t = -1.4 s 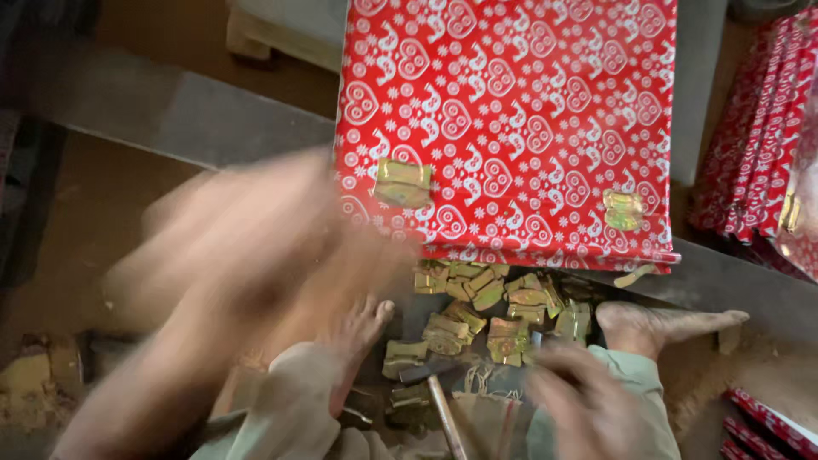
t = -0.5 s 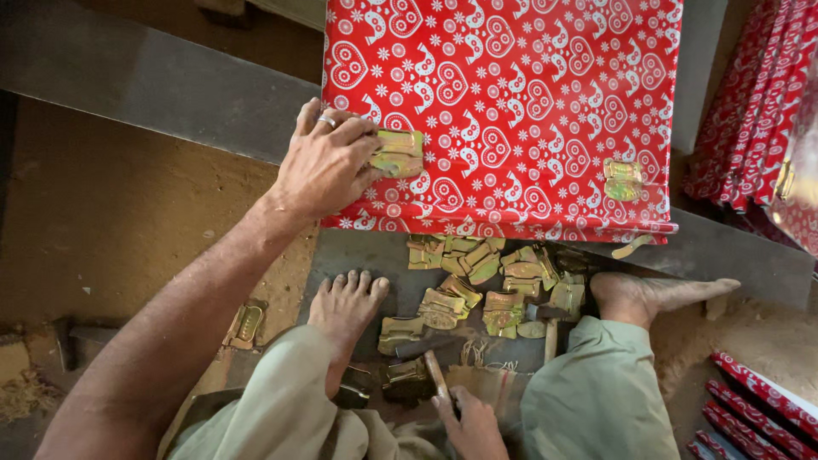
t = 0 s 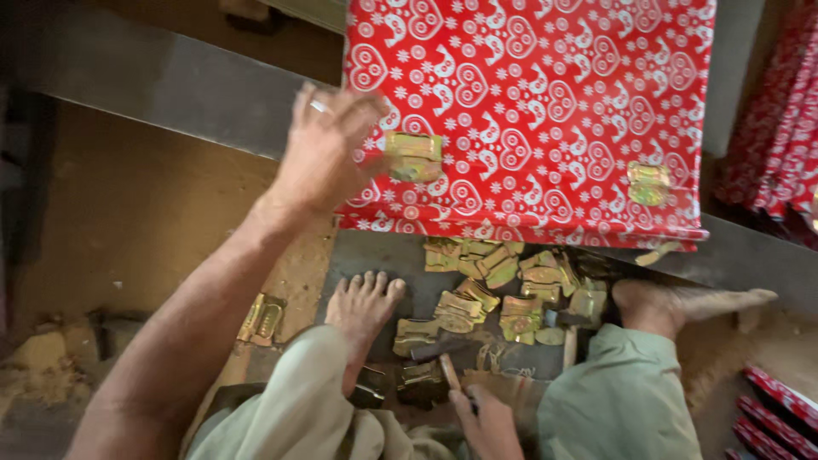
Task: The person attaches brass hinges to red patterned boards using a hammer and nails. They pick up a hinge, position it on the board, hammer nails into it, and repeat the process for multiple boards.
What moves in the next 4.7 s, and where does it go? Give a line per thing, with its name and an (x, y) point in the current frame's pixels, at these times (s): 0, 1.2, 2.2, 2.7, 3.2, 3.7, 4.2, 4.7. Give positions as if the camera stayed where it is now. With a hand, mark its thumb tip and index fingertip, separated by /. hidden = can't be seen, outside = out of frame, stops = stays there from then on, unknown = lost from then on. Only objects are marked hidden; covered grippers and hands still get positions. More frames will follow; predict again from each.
red patterned board with brass hinges: (527, 100) (525, 109) (512, 103) (492, 88) stops
wooden-handled hammer: (452, 377) (454, 384) (452, 385) (491, 313) (482, 194) (516, 196) (474, 198) (486, 184)
left hand: (387, 157)/(383, 107) (409, 173)/(437, 128) (399, 210)/(416, 171) (403, 218)/(416, 172) (409, 171)/(423, 165) (409, 166)/(433, 162) stops
right hand: (457, 397)/(467, 398) (459, 287)/(456, 288) (454, 417)/(466, 398) (500, 347)/(500, 363) (488, 243)/(503, 255) (502, 239)/(513, 245) (484, 240)/(502, 251) (490, 237)/(506, 246)

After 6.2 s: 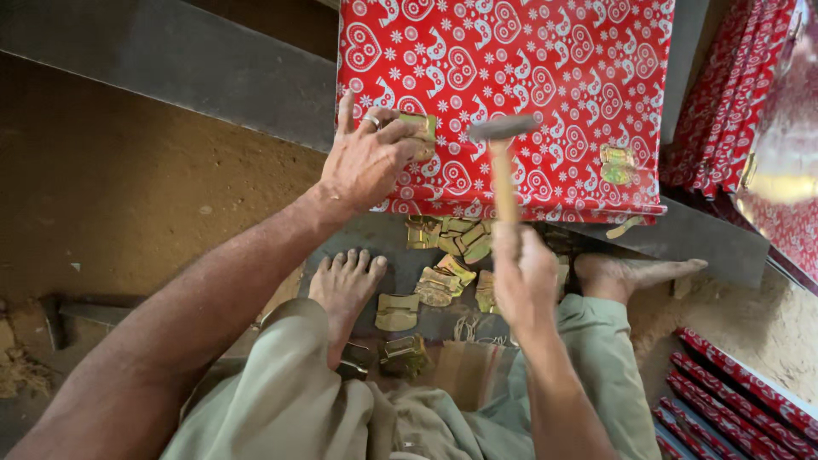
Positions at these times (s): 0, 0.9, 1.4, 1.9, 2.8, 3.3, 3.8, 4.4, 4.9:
red patterned board with brass hinges: (504, 87) (504, 87) (504, 87) (545, 121) (521, 106) (559, 118) (532, 112) (523, 112) (523, 112)
wooden-handled hammer: (504, 181) (565, 154) (516, 234) (505, 360) (441, 354) (441, 354) (441, 354) (447, 337) (456, 196)
left hand: (398, 164)/(426, 152) (408, 169)/(430, 148) (403, 162)/(425, 147) (365, 138)/(365, 111) (389, 216)/(372, 144) (435, 158)/(451, 102) (407, 190)/(425, 139) (388, 222)/(401, 157) (407, 153)/(406, 142)
right hand: (514, 228)/(503, 250) (550, 210)/(528, 240) (493, 274)/(489, 288) (467, 346)/(462, 361) (474, 348)/(471, 342) (445, 197)/(441, 200) (451, 225)/(453, 222) (457, 388)/(451, 379) (466, 247)/(474, 252)

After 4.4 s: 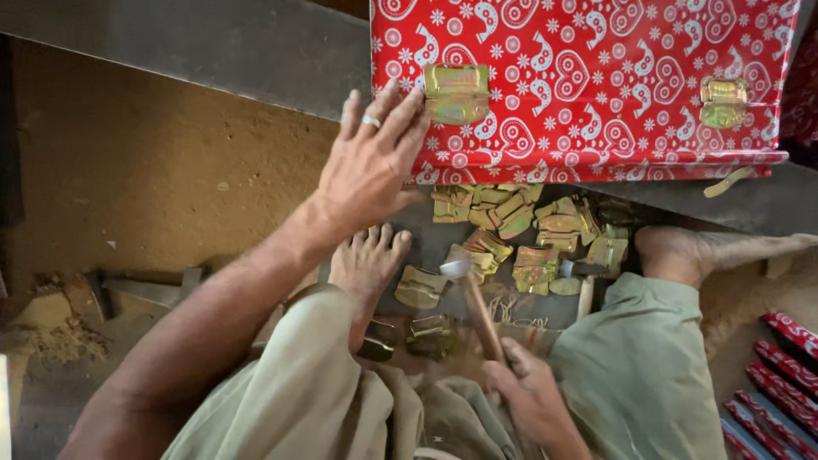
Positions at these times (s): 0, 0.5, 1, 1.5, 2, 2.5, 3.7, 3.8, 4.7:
red patterned board with brass hinges: (582, 57) (582, 57) (582, 57) (582, 57) (582, 57) (582, 57) (610, 34) (631, 29) (561, 58)
wooden-handled hammer: (479, 313) (488, 156) (491, 139) (527, 156) (515, 128) (514, 176) (474, 340) (474, 340) (468, 332)
left hand: (412, 188)/(425, 111) (434, 106)/(432, 93) (434, 100)/(432, 89) (426, 99)/(432, 90) (411, 101)/(435, 90) (418, 111)/(432, 91) (468, 135)/(498, 96) (487, 109)/(516, 62) (407, 203)/(447, 170)
right hand: (490, 365)/(485, 355) (501, 216)/(511, 221) (501, 208)/(514, 214) (551, 205)/(516, 239) (516, 178)/(530, 190) (503, 226)/(506, 238) (500, 264)/(496, 261) (495, 212)/(491, 203) (473, 376)/(485, 358)

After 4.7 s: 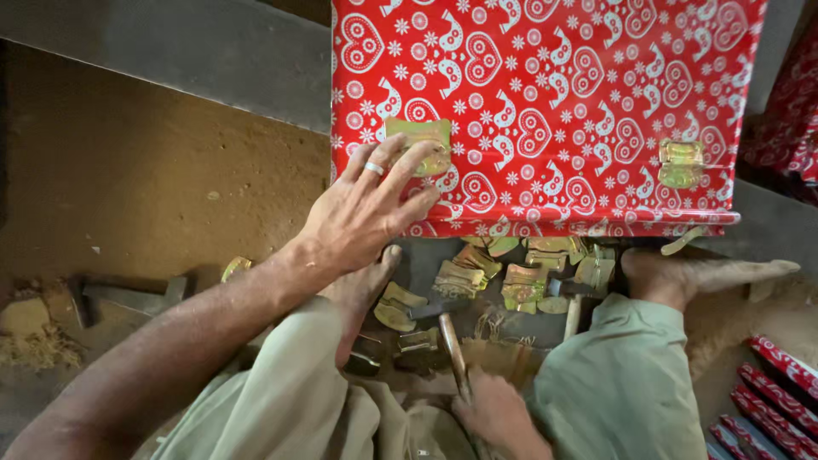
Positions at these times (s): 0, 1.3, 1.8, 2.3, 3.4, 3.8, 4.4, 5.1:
red patterned board with brass hinges: (539, 89) (533, 66) (533, 66) (533, 66) (545, 80) (672, 72) (686, 23) (551, 103)
wooden-handled hammer: (454, 348) (479, 154) (494, 152) (520, 176) (467, 363) (467, 363) (467, 363) (467, 352)
left hand: (395, 220)/(434, 189) (443, 204)/(428, 129) (442, 202)/(427, 133) (441, 198)/(425, 132) (412, 206)/(434, 168) (523, 144)/(578, 71) (616, 194)/(660, 130) (431, 228)/(452, 206)
right hand: (459, 393)/(471, 375) (501, 214)/(513, 213) (509, 212)/(515, 222) (507, 216)/(517, 215) (510, 362)/(507, 366) (477, 300)/(465, 296) (410, 137)/(419, 131) (474, 399)/(489, 388)

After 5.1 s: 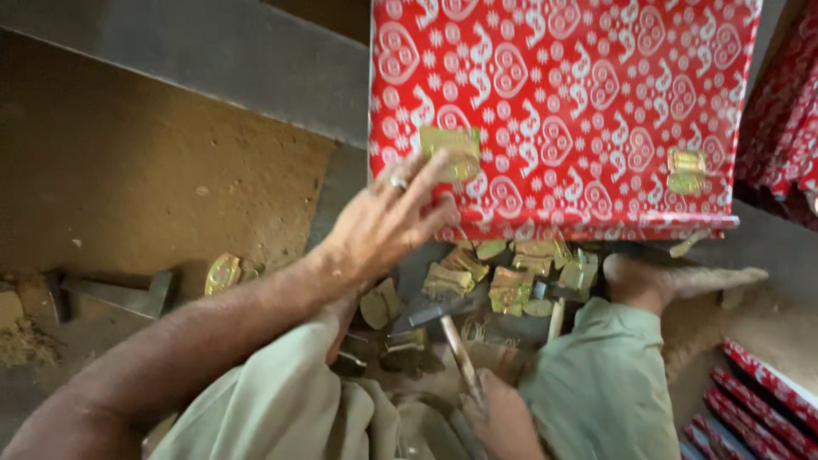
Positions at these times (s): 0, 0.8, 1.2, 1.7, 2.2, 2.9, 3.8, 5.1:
red patterned board with brass hinges: (557, 96) (568, 53) (568, 53) (568, 53) (568, 53) (568, 53) (675, 7) hidden
wooden-handled hammer: (458, 351) (475, 158) (474, 153) (529, 153) (474, 181) (713, 147) (489, 344) (489, 344)
left hand: (427, 223)/(449, 202) (431, 223)/(445, 200) (431, 222)/(444, 198) (431, 219)/(443, 195) (431, 218)/(445, 195) (428, 217)/(443, 193) (436, 161)/(431, 135) outside
right hand: (463, 399)/(478, 388) (494, 228)/(505, 229) (494, 227)/(510, 230) (513, 228)/(506, 240) (478, 217)/(488, 220) (586, 222)/(561, 249) (578, 266)/(552, 261) outside

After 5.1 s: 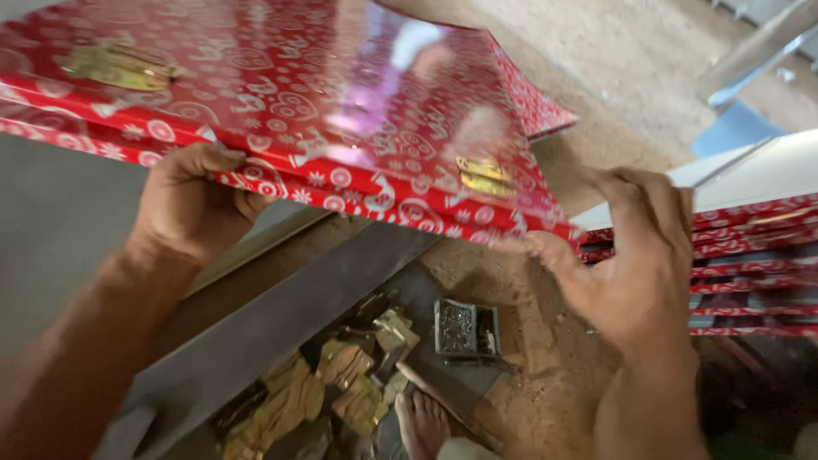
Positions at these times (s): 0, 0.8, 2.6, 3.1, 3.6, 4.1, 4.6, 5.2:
red patterned board with brass hinges: (307, 96) (380, 96) (465, 143) stops
red patterned board with white back: (741, 185) (741, 185) (736, 193) (740, 188) (723, 160) (655, 205) (516, 213) (289, 129)
left hand: (227, 156)/(244, 148) (348, 212)/(336, 193) unknown
right hand: (520, 238)/(571, 194) (421, 231)/(416, 187) (705, 206)/(704, 224) (723, 186)/(742, 208) (696, 173)/(711, 191) (645, 299)/(675, 318) (531, 397)/(547, 390) (470, 381)/(475, 342)

